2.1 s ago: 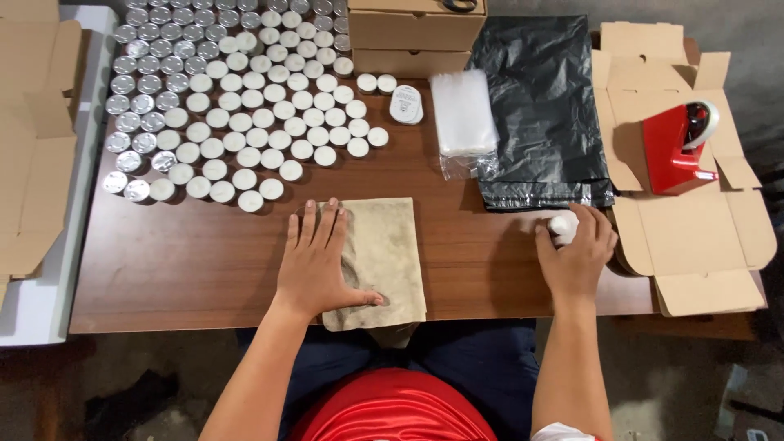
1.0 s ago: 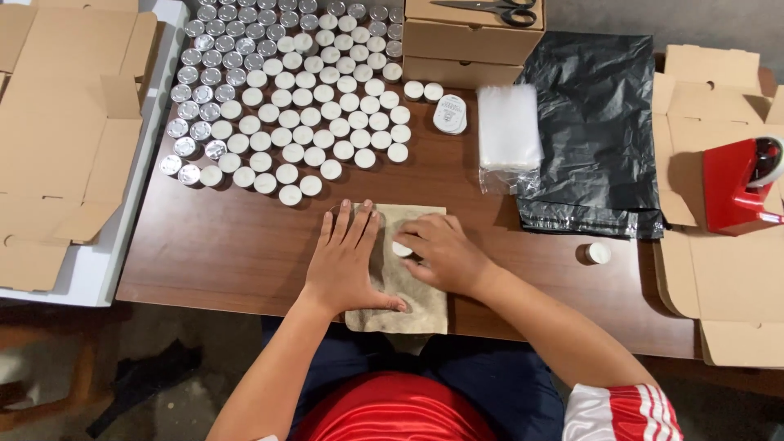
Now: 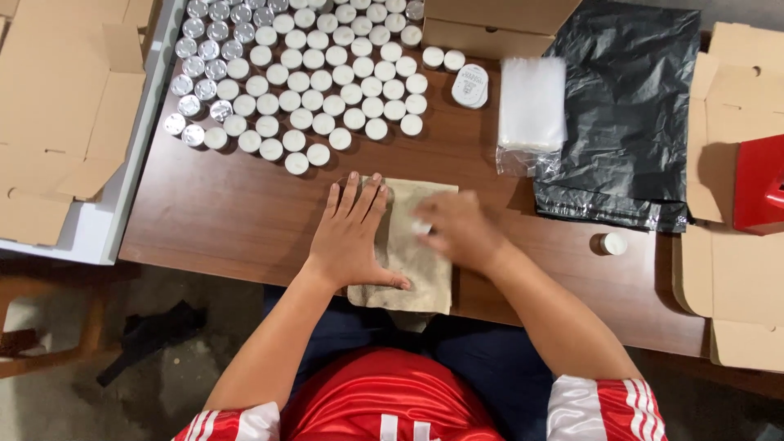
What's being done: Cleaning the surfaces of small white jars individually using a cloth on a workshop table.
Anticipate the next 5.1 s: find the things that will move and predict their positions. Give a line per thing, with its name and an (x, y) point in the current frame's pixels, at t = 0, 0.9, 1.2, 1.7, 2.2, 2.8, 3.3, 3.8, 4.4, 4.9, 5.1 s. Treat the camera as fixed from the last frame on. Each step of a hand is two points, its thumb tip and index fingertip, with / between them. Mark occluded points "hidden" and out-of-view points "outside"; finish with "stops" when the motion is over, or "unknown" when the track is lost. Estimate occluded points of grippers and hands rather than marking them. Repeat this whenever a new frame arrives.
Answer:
small white round jar: (423, 228) (405, 247) (402, 250) (422, 213) (403, 249) (411, 235) (418, 219) (407, 240) (420, 200) (420, 201) (400, 248)
right hand: (411, 240)/(411, 218) (396, 256)/(395, 242) (398, 259)/(394, 246) (414, 225)/(413, 206) (401, 259)/(390, 237) (407, 249)/(404, 231) (412, 234)/(412, 215) (402, 249)/(401, 236) (416, 199)/(417, 187) (412, 206)/(414, 190) (395, 255)/(398, 241)

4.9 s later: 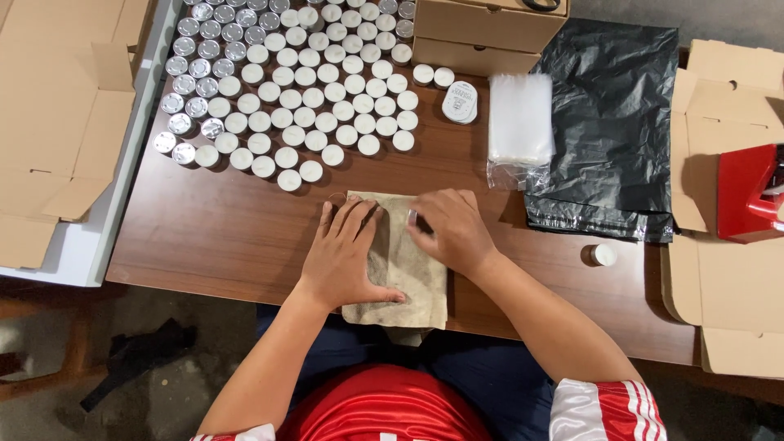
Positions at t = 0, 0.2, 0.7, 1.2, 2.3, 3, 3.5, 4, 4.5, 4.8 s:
small white round jar: (414, 218) (396, 265) (413, 225) (407, 224) (406, 238) (412, 238) (402, 263) (412, 243) (403, 260) (406, 248)
right hand: (406, 222)/(408, 207) (391, 273)/(393, 258) (410, 231)/(413, 217) (403, 233)/(408, 215) (399, 250)/(403, 225) (411, 248)/(401, 230) (395, 271)/(393, 259) (404, 252)/(396, 231) (397, 269)/(388, 255) (401, 258)/(394, 243)

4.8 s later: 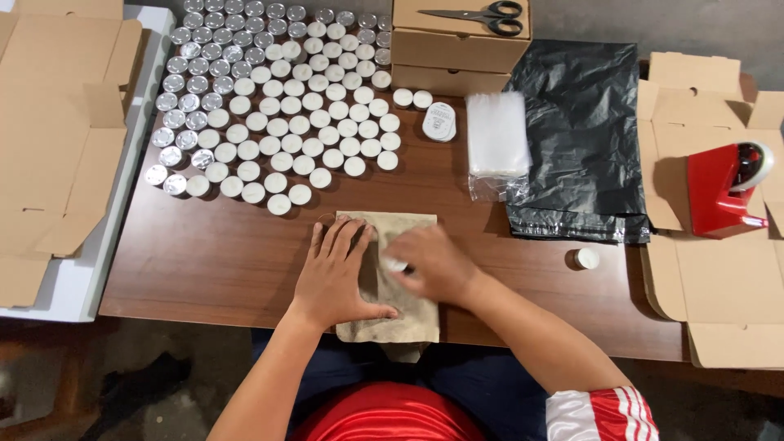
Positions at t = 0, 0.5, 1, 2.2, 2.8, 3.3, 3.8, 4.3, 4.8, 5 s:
small white round jar: (396, 263) (402, 249) (393, 273) (394, 258) (387, 281) (401, 238) (392, 248) (397, 251) (399, 237) (399, 247)
right hand: (391, 273)/(383, 259) (392, 258)/(400, 236) (388, 287)/(381, 266) (387, 279)/(387, 245) (380, 294)/(382, 272) (391, 243)/(396, 229) (389, 265)/(388, 237) (391, 264)/(390, 239) (398, 249)/(401, 229) (395, 258)/(394, 239)

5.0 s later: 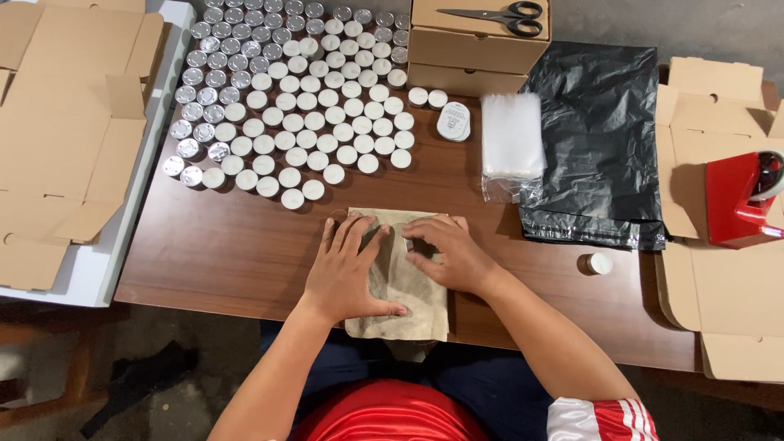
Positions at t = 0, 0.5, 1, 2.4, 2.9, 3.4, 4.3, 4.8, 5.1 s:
small white round jar: (410, 245) (403, 268) (409, 249) (410, 248) (406, 251) (413, 252) (409, 250) (400, 274) (398, 271)
right hand: (407, 256)/(406, 237) (399, 284)/(394, 259) (409, 258)/(406, 240) (402, 263)/(408, 242) (401, 268)/(400, 232) (405, 266)/(404, 240) (408, 265)/(406, 242) (402, 289)/(398, 268) (397, 284)/(394, 262)

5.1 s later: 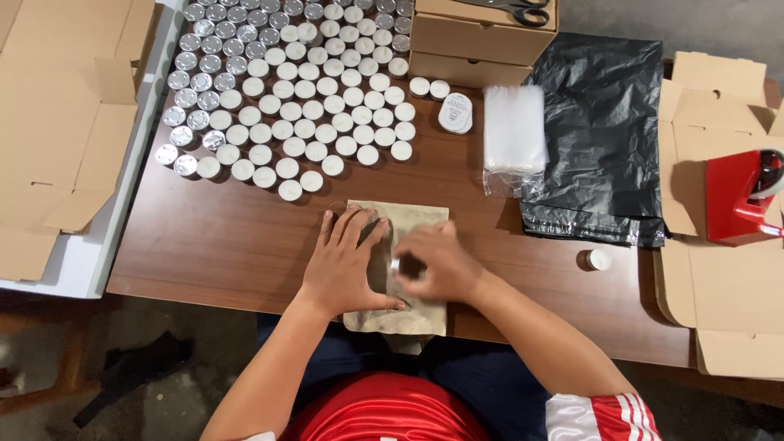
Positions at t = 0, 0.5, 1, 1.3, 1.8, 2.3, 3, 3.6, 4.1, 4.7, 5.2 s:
small white round jar: (398, 266) (395, 253) (397, 263) (396, 271) (409, 250) (404, 256) (403, 258) (404, 256) (404, 253) (405, 253) (403, 247)
right hand: (396, 279)/(394, 257) (397, 266)/(398, 245) (393, 277)/(391, 252) (394, 285)/(389, 260) (406, 265)/(403, 236) (409, 276)/(399, 234) (398, 271)/(393, 251) (398, 274)/(390, 234) (395, 266)/(393, 229) (403, 270)/(391, 233) (400, 261)/(394, 231)

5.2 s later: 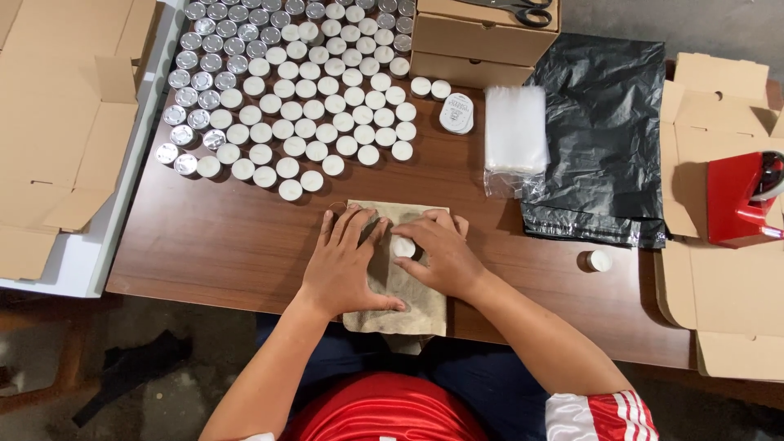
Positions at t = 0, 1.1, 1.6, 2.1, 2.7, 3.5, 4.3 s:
right hand: (400, 260)/(394, 230) (397, 263)/(390, 227) (402, 263)/(390, 226) (399, 263)/(396, 227) (406, 263)/(397, 223) (402, 258)/(406, 209) (403, 251)/(411, 228)

